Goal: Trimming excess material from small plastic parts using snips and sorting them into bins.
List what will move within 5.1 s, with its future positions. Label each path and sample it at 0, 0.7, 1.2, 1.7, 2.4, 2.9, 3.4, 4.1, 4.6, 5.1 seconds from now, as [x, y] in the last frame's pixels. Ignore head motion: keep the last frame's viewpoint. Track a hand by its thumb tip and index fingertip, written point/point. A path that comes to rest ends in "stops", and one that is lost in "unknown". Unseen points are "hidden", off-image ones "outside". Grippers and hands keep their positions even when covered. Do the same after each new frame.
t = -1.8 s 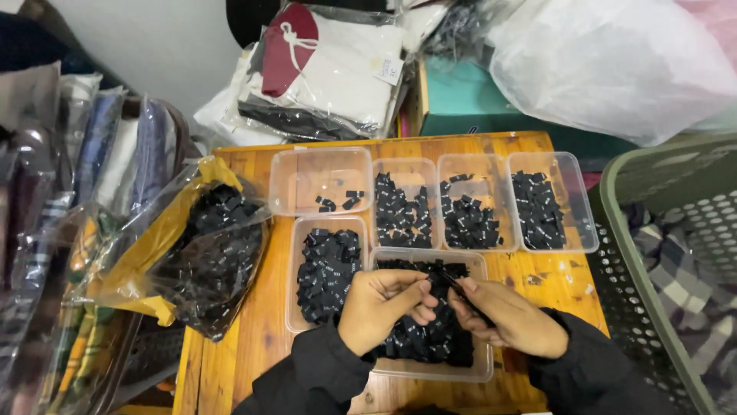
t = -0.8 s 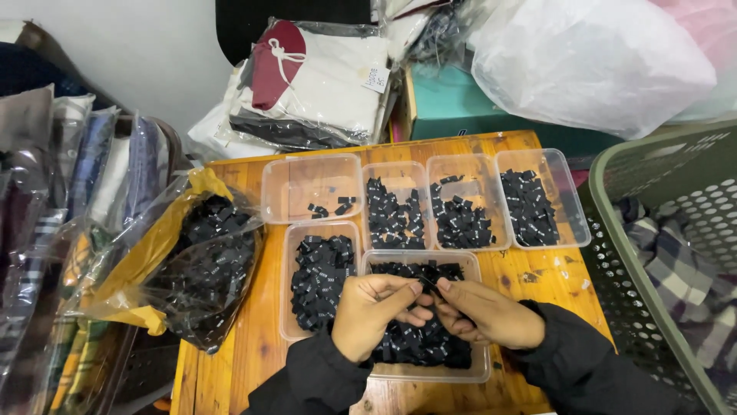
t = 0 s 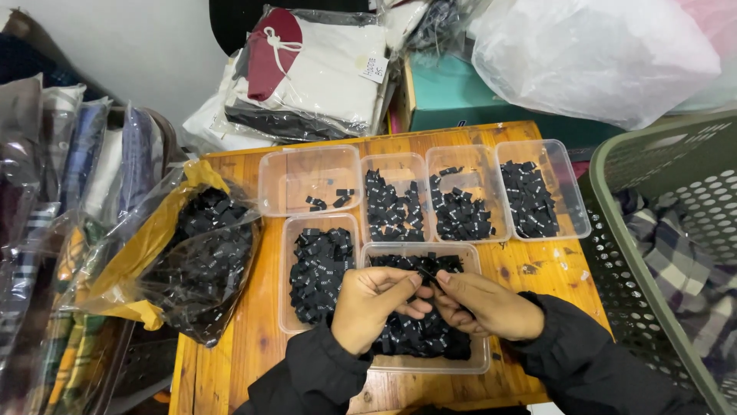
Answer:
black thread snips: [443, 290] [441, 290] [441, 290] [440, 289] [440, 291] [440, 290] [439, 291] [439, 291] [464, 270] [474, 257]
small black tag piece: [425, 278] [425, 279] [424, 280] [425, 280] [425, 281] [425, 281] [425, 283] [424, 283] [428, 285] [444, 268]
right hand: [439, 274]/[457, 310] [439, 272]/[459, 311] [438, 275]/[460, 311] [439, 273]/[462, 311] [438, 276]/[462, 312] [439, 274]/[464, 310] [437, 276]/[466, 310] [439, 276]/[463, 310] [431, 288]/[434, 281] [449, 269]/[446, 271]

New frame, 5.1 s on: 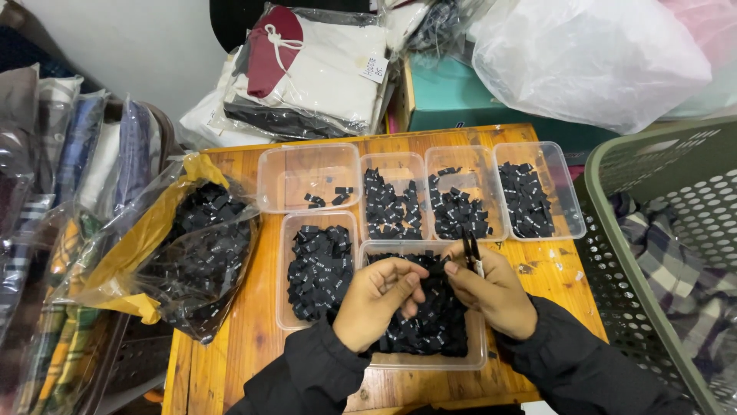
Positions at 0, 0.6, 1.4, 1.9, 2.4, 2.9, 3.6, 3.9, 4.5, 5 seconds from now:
black thread snips: [473, 255] [465, 264] [465, 269] [465, 259] [461, 266] [440, 275] stops
small black tag piece: [443, 265] [432, 279] [431, 281] [434, 267] [428, 277] [423, 265] stops
left hand: [417, 277]/[427, 275] [428, 286]/[428, 290] [428, 284]/[422, 280] [422, 279]/[421, 281] [424, 282]/[424, 280] [416, 271]/[417, 259] stops
right hand: [448, 266]/[445, 269] [436, 277]/[436, 276] [433, 281]/[434, 285] [442, 266]/[441, 276] [435, 275]/[433, 280] [443, 264]/[442, 298] stops

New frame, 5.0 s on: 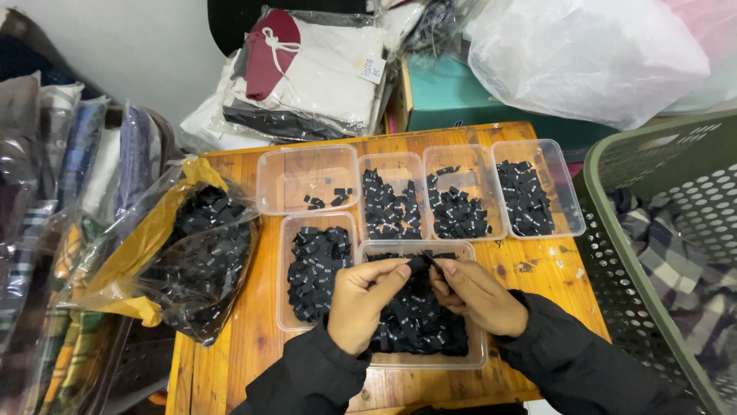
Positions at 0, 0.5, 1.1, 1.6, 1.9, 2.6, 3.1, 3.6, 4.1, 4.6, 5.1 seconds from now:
black thread snips: [440, 272] [438, 272] [440, 274] [439, 275] [453, 267] [457, 266] [464, 260] [436, 273] stops
small black tag piece: [417, 265] [348, 203] [353, 210] hidden hidden hidden hidden hidden hidden hidden hidden
small black tag piece: hidden hidden hidden hidden hidden [423, 280] [431, 276] [417, 260] stops
left hand: [407, 270]/[413, 260] [338, 213]/[342, 205] [340, 211]/[351, 203] [315, 182]/[309, 170] [350, 226]/[405, 227] [413, 279]/[432, 244] [425, 283]/[428, 279] [410, 267]/[416, 262] [414, 269]/[422, 265] stops
right hand: [445, 263]/[445, 295] [444, 262]/[443, 302] [442, 267]/[446, 300] [439, 269]/[445, 300] [435, 276]/[427, 280] [426, 279]/[425, 272] [434, 271]/[433, 271] [439, 264]/[439, 300] [439, 265]/[445, 297] stops

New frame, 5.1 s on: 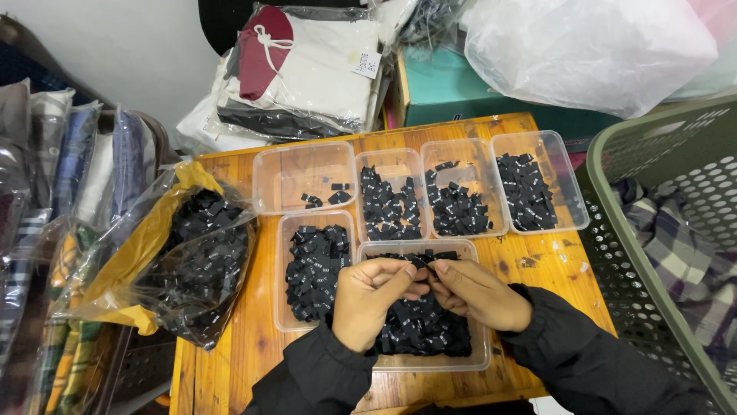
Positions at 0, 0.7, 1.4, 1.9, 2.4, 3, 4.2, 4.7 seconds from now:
black thread snips: [433, 273] [457, 256] [464, 247] [462, 250] [460, 258] [458, 260] [429, 274] [427, 272]
small black tag piece: [418, 264] [428, 268] [434, 259] [431, 264] [426, 277] [427, 278] [415, 264] [417, 266]
left hand: [413, 270]/[420, 267] [421, 278]/[426, 273] [420, 279]/[418, 264] [424, 280]/[421, 271] [425, 285]/[424, 281] [423, 284]/[424, 283] [409, 268]/[412, 263] [411, 271]/[414, 262]
right hand: [437, 264]/[447, 296] [437, 264]/[427, 256] [441, 258]/[443, 271] [439, 260]/[440, 273] [431, 273]/[429, 272] [433, 277]/[430, 274] [434, 266]/[434, 298] [435, 266]/[441, 297]

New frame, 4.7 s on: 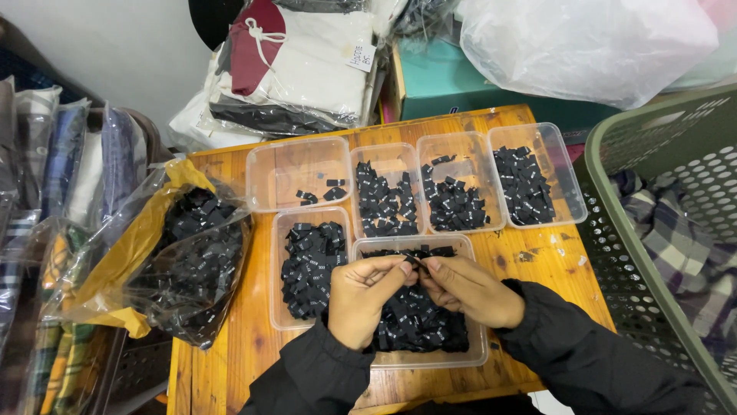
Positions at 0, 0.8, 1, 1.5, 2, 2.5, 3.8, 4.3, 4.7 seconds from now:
black thread snips: [424, 269] [423, 267] [422, 267] [422, 267] [421, 267] [453, 248] [495, 203] [453, 287] [450, 284]
left hand: [408, 267]/[410, 258] [409, 268]/[411, 259] [409, 269]/[412, 259] [410, 269]/[413, 260] [410, 271]/[413, 261] [408, 266]/[418, 258] [377, 306]/[400, 306] [409, 283]/[416, 276] [406, 279]/[407, 292]
right hand: [431, 262]/[437, 293] [431, 263]/[439, 293] [430, 263]/[439, 292] [431, 264]/[437, 293] [430, 264]/[435, 294] [428, 259]/[427, 260] [474, 197]/[480, 206] [456, 272]/[432, 271] [434, 293]/[425, 269]

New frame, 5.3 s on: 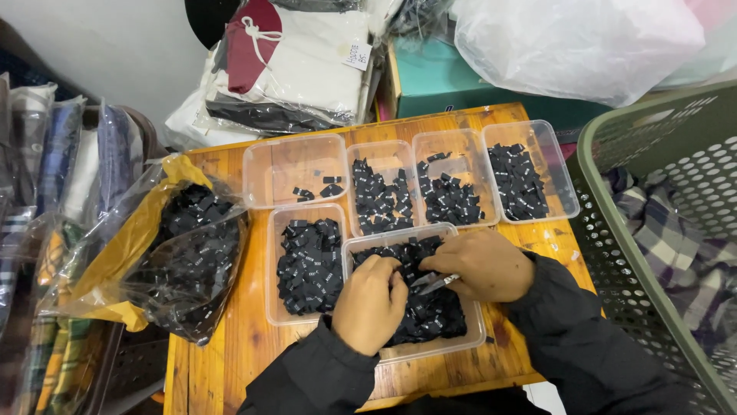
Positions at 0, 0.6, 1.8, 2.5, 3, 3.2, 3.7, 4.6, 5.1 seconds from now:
black thread snips: [436, 282] [436, 275] [454, 266] [431, 273] stops
small black tag piece: hidden [409, 262] [420, 274] stops
left hand: [396, 275]/[401, 268] [396, 269]/[406, 258] [421, 281]/[419, 278] stops
right hand: [450, 281]/[423, 265] [457, 273]/[431, 269] [424, 271]/[425, 276] [437, 265]/[442, 299] [435, 268]/[450, 300] stops

